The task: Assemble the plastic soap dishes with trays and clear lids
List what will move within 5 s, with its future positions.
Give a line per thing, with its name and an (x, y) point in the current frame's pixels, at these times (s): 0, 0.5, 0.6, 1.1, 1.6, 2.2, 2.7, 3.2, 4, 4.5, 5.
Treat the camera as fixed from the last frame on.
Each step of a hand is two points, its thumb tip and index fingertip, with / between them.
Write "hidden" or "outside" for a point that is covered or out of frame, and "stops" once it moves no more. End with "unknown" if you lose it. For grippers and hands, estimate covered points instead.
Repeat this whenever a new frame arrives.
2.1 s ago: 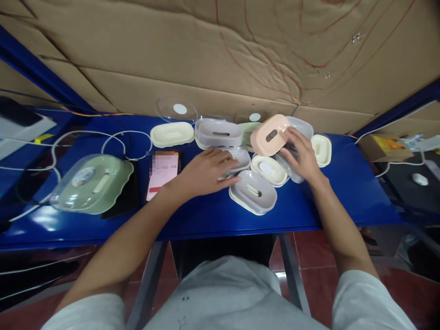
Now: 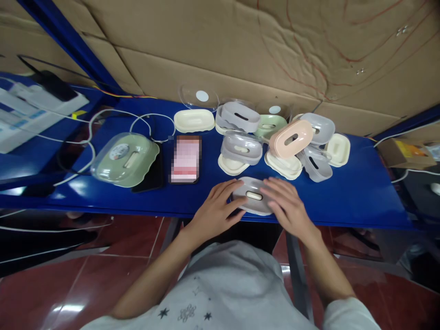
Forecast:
gray slotted soap tray: (253, 195) (242, 182) (242, 183) (243, 187) (249, 195) (251, 196) (246, 189) (248, 186) (246, 194) (343, 199) (351, 179)
cream soap dish base: (254, 197) (241, 184) (241, 185) (243, 188) hidden hidden hidden hidden hidden hidden hidden
clear lid with sticker: (243, 146) (241, 143) (240, 144) (249, 180) (250, 193) (253, 194) (248, 186) (249, 183) (248, 191) (344, 198) (353, 177)
gray slotted soap tray: (241, 149) (241, 149) (241, 149) (241, 149) (241, 149) (241, 149) (241, 149) (241, 149) (241, 149) (241, 149) (248, 172)
cream soap dish base: (232, 164) (232, 164) (232, 164) (232, 164) (232, 164) (232, 164) (232, 164) (232, 164) (232, 164) (229, 162) (233, 183)
left hand: (243, 209)/(247, 201) (235, 199)/(236, 193) (236, 199)/(236, 193) (237, 203)/(227, 170) (240, 210)/(244, 183) (243, 211)/(244, 184) (240, 204)/(237, 178) (237, 201)/(234, 179) (240, 212)/(241, 183) (233, 181)/(235, 164) (230, 193)/(233, 187)
right hand: (266, 200)/(256, 184) (242, 155)/(244, 139) (242, 158)/(244, 141) (261, 192)/(263, 171) (255, 213)/(254, 198) (267, 208)/(273, 188) (283, 197)/(277, 186) (282, 193)/(274, 188) (256, 214)/(254, 188) (334, 211)/(359, 199) (254, 192)/(250, 171)

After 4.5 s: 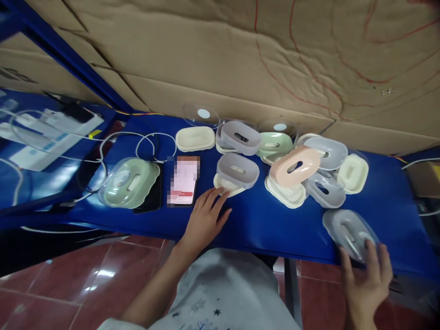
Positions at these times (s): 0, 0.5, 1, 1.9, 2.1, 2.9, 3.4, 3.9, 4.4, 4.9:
gray slotted soap tray: (351, 236) (362, 223) stops
clear lid with sticker: (353, 235) (365, 222) stops
gray slotted soap tray: (238, 171) (246, 198) (238, 203) (240, 201) (240, 201) (239, 209) (241, 207) (414, 223) (398, 223) (398, 223)
cream soap dish base: (227, 185) (230, 208) (236, 210) (240, 202) (240, 202) hidden hidden hidden hidden hidden
clear lid with sticker: (285, 185) (285, 185) (285, 185) (282, 189) (284, 206) (239, 206) (241, 205) (416, 220) (401, 222) (401, 222)
peach slotted soap tray: (295, 167) (295, 167) (295, 167) (295, 167) (295, 167) (295, 167) (295, 167) (295, 167) (295, 167) (266, 179)
cream soap dish base: (285, 190) (285, 190) (285, 190) (285, 190) (285, 190) (285, 190) (285, 190) (288, 200) (247, 207) (245, 206)
left hand: (228, 207)/(231, 191) (225, 221)/(227, 215) (225, 224)/(233, 216) (235, 218)/(240, 210) (233, 219)/(238, 209) (229, 225)/(227, 202) (232, 228)/(229, 199) (274, 227)/(286, 215) (249, 225)/(249, 223) (232, 220)/(232, 216)
right hand: (339, 248)/(370, 242) (247, 224)/(244, 204) (250, 225)/(235, 215) (288, 204)/(286, 197) (303, 207)/(299, 197) (244, 230)/(232, 212) (247, 226)/(236, 210) (384, 226)/(429, 222) (338, 215)/(347, 200) (265, 194)/(258, 182)

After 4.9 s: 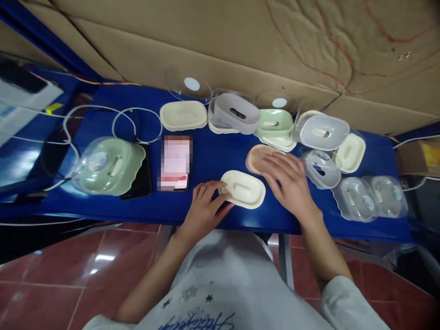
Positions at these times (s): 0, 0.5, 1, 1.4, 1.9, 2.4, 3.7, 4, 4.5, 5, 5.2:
peach slotted soap tray: (265, 160) (268, 162) (268, 162) (268, 162) (268, 162) (271, 156) (247, 199) (247, 198) (248, 195) (252, 198) (252, 191)
cream soap dish base: (184, 115) (184, 115) (178, 121) (251, 212) (244, 199) (240, 193) hidden hidden hidden hidden hidden
clear lid with sticker: (188, 85) (188, 85) (188, 85) (188, 85) (188, 85) (188, 85) (188, 85) (188, 85) (186, 93) (249, 194) (252, 190)
cream soap dish base: (243, 189) (238, 193) (234, 190) (231, 178) (239, 183) (232, 166) (218, 159) stops
left hand: (230, 204)/(230, 199) (228, 206)/(229, 202) (227, 201)/(228, 198) (223, 194)/(223, 190) (231, 201)/(231, 197) (221, 183)/(222, 175) (233, 215)/(237, 197) (208, 169)/(212, 147) (181, 82)/(171, 84) (241, 203)/(245, 208) (239, 209)/(244, 204)
right hand: (265, 176)/(257, 164) (196, 131)/(197, 136) (189, 131)/(190, 133) (265, 233)/(258, 227) (250, 206)/(249, 192) (265, 191)/(268, 171) (256, 218)/(237, 214) (251, 217)/(240, 209) (253, 214)/(252, 198) (254, 219)/(265, 186) (260, 211)/(261, 194)

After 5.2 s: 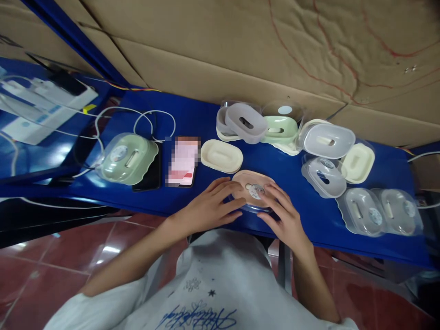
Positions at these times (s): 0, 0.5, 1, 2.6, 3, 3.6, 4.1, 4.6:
peach slotted soap tray: (252, 191) (257, 188) (260, 188) hidden (395, 167) stops
clear lid with sticker: (252, 191) (258, 186) (261, 186) hidden (398, 166) stops
cream soap dish base: (221, 156) (221, 156) (221, 156) (230, 179) (244, 188) (237, 200) (240, 187) (235, 183)
gray slotted soap tray: (246, 123) (246, 123) (246, 123) (246, 123) (246, 123) (243, 183) (242, 186) (237, 181)
left hand: (239, 208)/(243, 203) (245, 200)/(252, 180) (251, 206)/(254, 180) (235, 201)/(242, 191) (234, 203)/(242, 200) (228, 200)/(233, 186) (232, 202)/(238, 192) (230, 197)/(234, 188)

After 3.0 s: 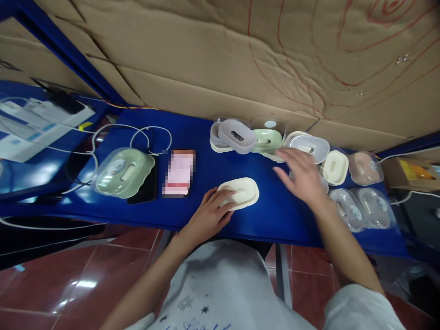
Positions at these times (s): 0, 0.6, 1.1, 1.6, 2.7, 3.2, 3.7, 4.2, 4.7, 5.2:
cream soap dish base: (238, 193) (233, 205) (235, 193) (232, 190) hidden hidden hidden hidden hidden hidden
gray slotted soap tray: (237, 135) (236, 189) (235, 192) (230, 188) (234, 190) (194, 134) (202, 126) (221, 132) (216, 133) (215, 132)
clear lid with sticker: (224, 129) (224, 129) (224, 129) (220, 136) (234, 188) (195, 130) (202, 123) (221, 129) (216, 129) (215, 129)
gray slotted soap tray: (221, 137) (221, 137) (221, 137) (221, 137) (221, 137) (221, 137) (216, 150) (231, 159) (243, 177) (230, 184)
cream soap dish base: (221, 148) (221, 148) (221, 148) (221, 148) (221, 148) (221, 148) (214, 169) (232, 187) stops
left hand: (229, 209)/(237, 206) (223, 207)/(227, 192) (227, 208)/(233, 198) (225, 204)/(229, 195) (227, 207)/(225, 179) (194, 148)/(175, 118) (203, 137)/(185, 118) (216, 146)/(207, 121) (211, 148)/(205, 119) (223, 201)/(230, 187)
right hand: (279, 167)/(278, 151) (250, 209)/(241, 196) (245, 196)/(236, 182) (229, 137)/(231, 128) (244, 209)/(237, 192) (233, 188)/(229, 167) (224, 186)/(220, 172) (236, 193)/(235, 175) (249, 197)/(245, 184) (242, 203)/(234, 188)

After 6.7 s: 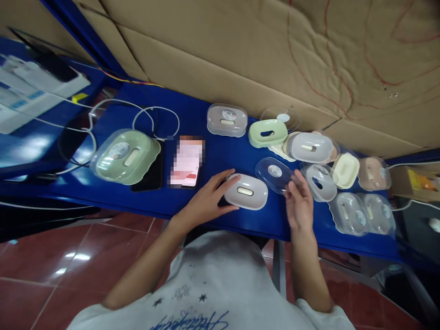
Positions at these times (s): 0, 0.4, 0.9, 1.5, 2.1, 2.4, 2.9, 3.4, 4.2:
gray slotted soap tray: (245, 192) (245, 189) (243, 189) (245, 188) (185, 99) (187, 109) stops
clear lid with sticker: (276, 175) (247, 188) (243, 187) (246, 187) (184, 94) (186, 104) stops
green slotted soap tray: (267, 133) (267, 133) (267, 133) (267, 133) (267, 133) (267, 133) (268, 134) (250, 183) (232, 189)
cream soap dish base: (280, 150) (280, 150) (280, 150) (280, 150) (280, 150) (280, 150) (276, 154) (246, 195) (232, 192)
left hand: (235, 206)/(241, 176) (236, 205)/(240, 173) (235, 204)/(237, 178) (236, 203)/(240, 176) (188, 121)/(163, 89) (189, 128)/(168, 95) (262, 155)/(269, 143) (240, 198)/(248, 195) (226, 206)/(229, 201)
right hand: (289, 182)/(296, 171) (269, 193)/(269, 178) (249, 208)/(245, 191) (250, 206)/(250, 187) (255, 197)/(257, 177) (256, 196)/(255, 179) (275, 167)/(277, 155) (265, 205)/(267, 187) (247, 208)/(230, 200)

